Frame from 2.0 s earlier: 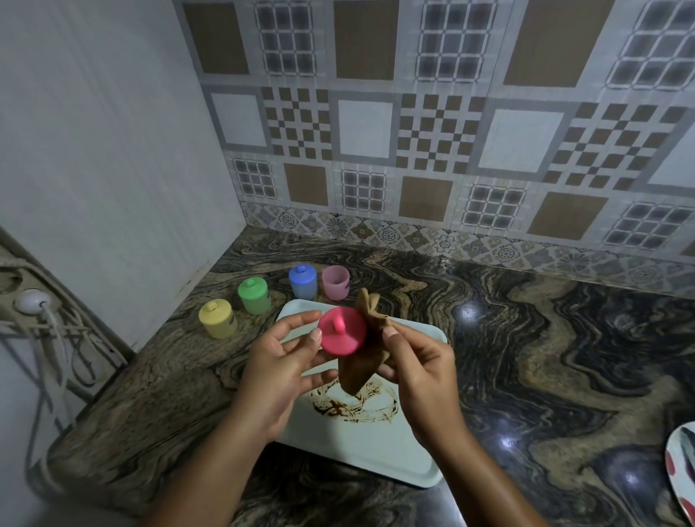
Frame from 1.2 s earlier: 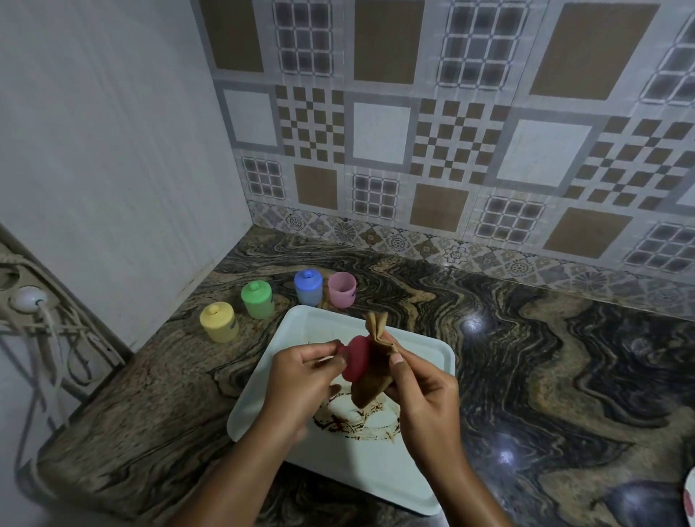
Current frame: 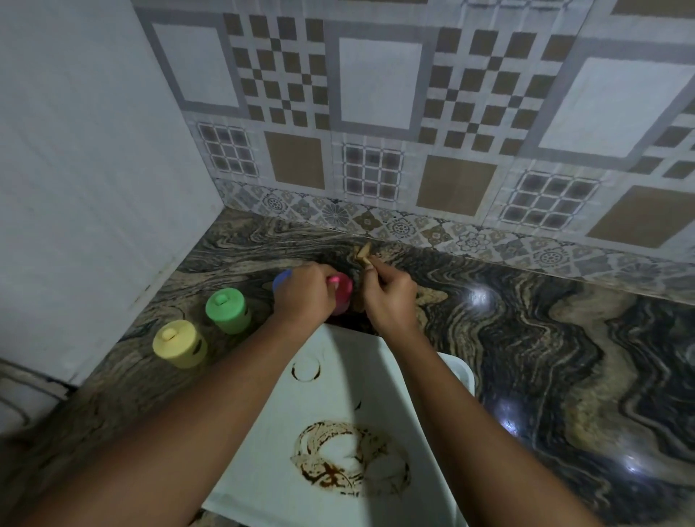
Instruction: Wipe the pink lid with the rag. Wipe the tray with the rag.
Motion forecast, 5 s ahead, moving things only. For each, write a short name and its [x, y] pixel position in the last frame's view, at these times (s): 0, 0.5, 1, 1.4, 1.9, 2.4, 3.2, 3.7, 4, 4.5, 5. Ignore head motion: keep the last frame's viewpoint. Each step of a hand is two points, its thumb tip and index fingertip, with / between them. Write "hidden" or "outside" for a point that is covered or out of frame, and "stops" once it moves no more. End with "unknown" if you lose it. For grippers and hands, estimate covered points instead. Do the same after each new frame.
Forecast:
brown rag: [362, 274] [365, 283] [380, 290] [357, 355] [325, 361] [318, 337] [259, 446] [367, 384] [285, 415] [369, 366] [401, 410]
pale green tray: [340, 429] [340, 429] [340, 429] [340, 429] [340, 429] [362, 421] [360, 419] [356, 407] [357, 406] [354, 408] [350, 406]
left hand: [334, 274]/[337, 268] [319, 292]/[332, 274] [330, 279]/[335, 252] [285, 369]/[287, 351] [255, 432]/[240, 377] [227, 517]/[229, 394] [240, 503]/[230, 394] stops
right hand: [373, 267]/[363, 254] [382, 269]/[373, 291] [397, 265]/[384, 283] [368, 317]/[356, 336] [335, 327]/[335, 338] [315, 362]/[332, 334] [263, 492]/[274, 436] [370, 420]/[380, 380] [297, 458]/[302, 407] [371, 392]/[380, 357] [417, 440]/[420, 398]

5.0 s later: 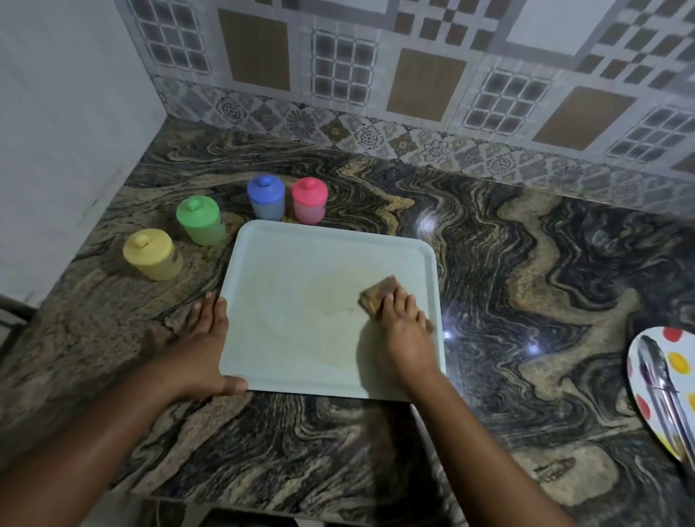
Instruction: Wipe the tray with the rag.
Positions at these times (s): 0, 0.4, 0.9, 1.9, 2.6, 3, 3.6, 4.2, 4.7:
brown rag: [382, 298] [286, 325] [330, 248] [286, 335] [242, 339] [384, 294] [333, 344] [275, 357] [297, 258]
right hand: [398, 318]/[398, 287] [304, 360]/[296, 314] [328, 268]/[334, 239] [306, 367]/[294, 325] [252, 377]/[243, 330] [395, 327]/[387, 293] [358, 377]/[336, 340] [304, 387]/[278, 355] [306, 274]/[303, 252]

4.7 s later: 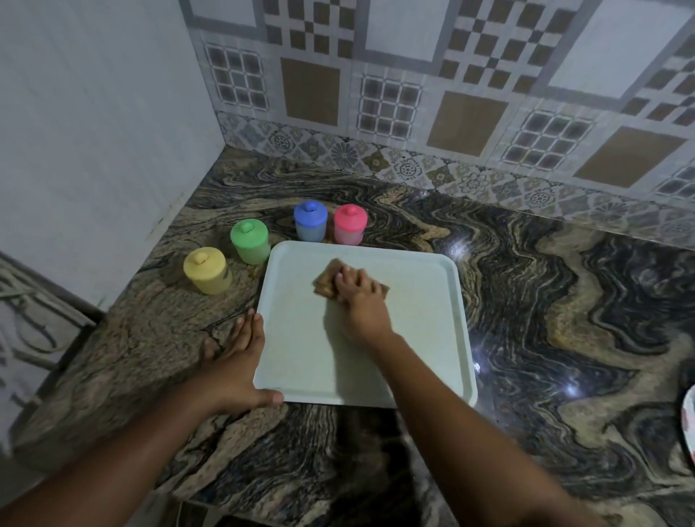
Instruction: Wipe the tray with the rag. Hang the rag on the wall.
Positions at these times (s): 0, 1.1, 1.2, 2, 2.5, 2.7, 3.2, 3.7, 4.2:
brown rag: [335, 280] [386, 383] [415, 362] [418, 315] [390, 302] [383, 290] [298, 249] [271, 280] [227, 347]
pale green tray: [365, 321] [367, 327] [365, 329] [361, 335] stops
left hand: [286, 397]/[258, 315] [286, 400]/[259, 314] [287, 400]/[259, 315] [316, 332]/[304, 303] [373, 319]/[369, 324] [351, 296]/[349, 293] [267, 241]/[276, 230] [239, 296]/[239, 294] [191, 322]/[186, 296]
right hand: [342, 296]/[340, 274] [414, 407]/[387, 371] [437, 393]/[416, 351] [435, 302]/[416, 300] [412, 290]/[396, 287] [419, 272]/[406, 267] [324, 238]/[323, 230] [289, 239]/[282, 227] [218, 289]/[219, 267]

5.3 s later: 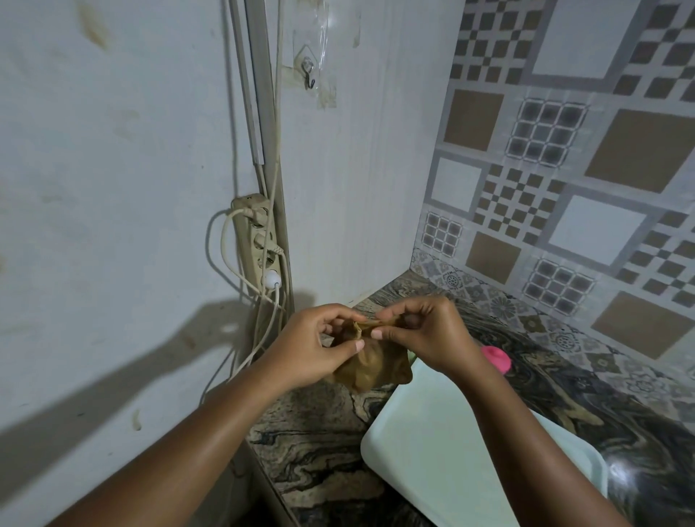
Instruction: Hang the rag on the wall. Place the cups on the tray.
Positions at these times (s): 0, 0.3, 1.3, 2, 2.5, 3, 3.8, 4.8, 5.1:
brown rag: [371, 359] [368, 340] [363, 222] [309, 113] [320, 131] [317, 128] [312, 134] stops
left hand: [362, 342]/[367, 317] [361, 341]/[364, 316] [362, 177]/[355, 185] [273, 95]/[289, 50] [267, 110]/[285, 95] [279, 157]/[281, 151] [389, 273]/[387, 229] [367, 362]/[379, 334] [374, 347]/[386, 320]
right hand: [376, 334]/[378, 316] [377, 323]/[382, 317] [388, 200]/[388, 198] [327, 46]/[332, 58] [321, 93]/[335, 110] [357, 148]/[333, 141] [401, 261]/[408, 230] [400, 354]/[405, 326] [404, 342]/[412, 316]

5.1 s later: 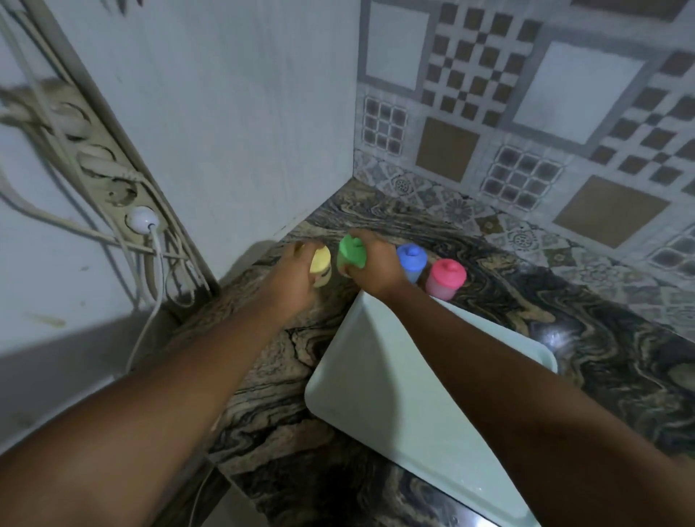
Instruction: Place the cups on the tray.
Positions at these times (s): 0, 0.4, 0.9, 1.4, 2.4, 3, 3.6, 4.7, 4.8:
pink lid: [448, 272] [448, 272] [448, 272] [448, 272] [443, 267] [446, 262] [509, 258] [507, 315] [509, 317]
yellow lidded cup: [319, 265] [377, 265] [396, 298] [398, 288] [395, 278] stops
green lidded cup: [352, 254] [419, 267] [423, 303] [419, 298] [426, 292] stops
blue lidded cup: [410, 262] [410, 262] [410, 262] [410, 262] [416, 259] [417, 255] [468, 248] [468, 312] [469, 312]
pink cup: [442, 288] hidden hidden hidden [443, 282] [442, 278] [496, 279] [500, 333] [501, 335]
left hand: [310, 282]/[321, 247] [369, 275]/[378, 243] [386, 308]/[398, 279] [381, 302]/[397, 274] [426, 253]/[425, 226] [416, 267]/[425, 241] [469, 262]/[474, 238] [465, 324]/[467, 302] [465, 324]/[469, 302]
right hand: [345, 270]/[354, 238] [399, 283]/[418, 250] [407, 317]/[422, 278] [403, 313]/[420, 279] [442, 249]/[460, 248] [435, 262]/[441, 265] [489, 269]/[497, 255] [482, 321]/[488, 306] [482, 324]/[490, 304]

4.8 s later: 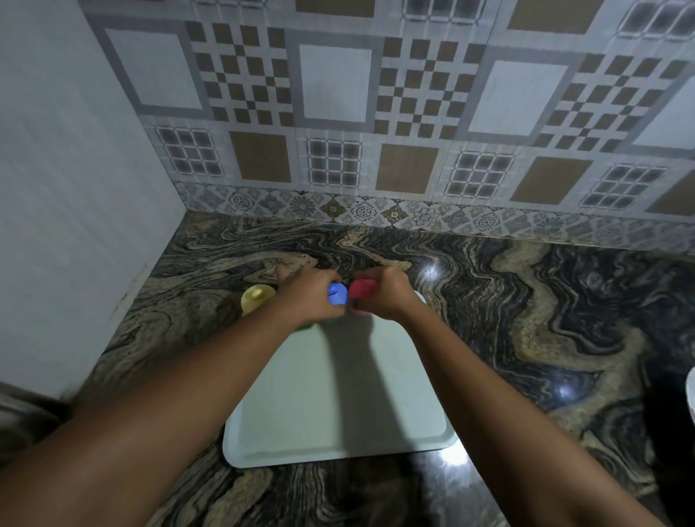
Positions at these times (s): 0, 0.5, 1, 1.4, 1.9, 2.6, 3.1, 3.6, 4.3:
pink lid: [363, 288] [363, 292] [362, 296] [363, 295] [371, 301] stops
pale green tray: [341, 376] [341, 376] [341, 376] [341, 376] [341, 376] [340, 368] [346, 338] [356, 290] [356, 281]
blue lidded cup: [337, 297] [334, 299] [334, 301] [334, 300] [333, 311] stops
pink cup: [362, 306] [361, 311] [362, 316] [362, 315] [369, 320] stops
left hand: [343, 306]/[339, 285] [342, 306]/[339, 282] [342, 305]/[339, 278] [345, 306]/[340, 275] [274, 246]/[266, 225] [237, 390]/[244, 369] [245, 346]/[254, 326] [269, 283]/[275, 269] [280, 271]/[281, 252]
right hand: [356, 299]/[356, 278] [357, 306]/[358, 277] [355, 308]/[359, 279] [356, 304]/[359, 277] [397, 303]/[416, 271] [439, 382]/[434, 357] [449, 357]/[443, 342] [446, 300]/[446, 280] [431, 287]/[436, 271]

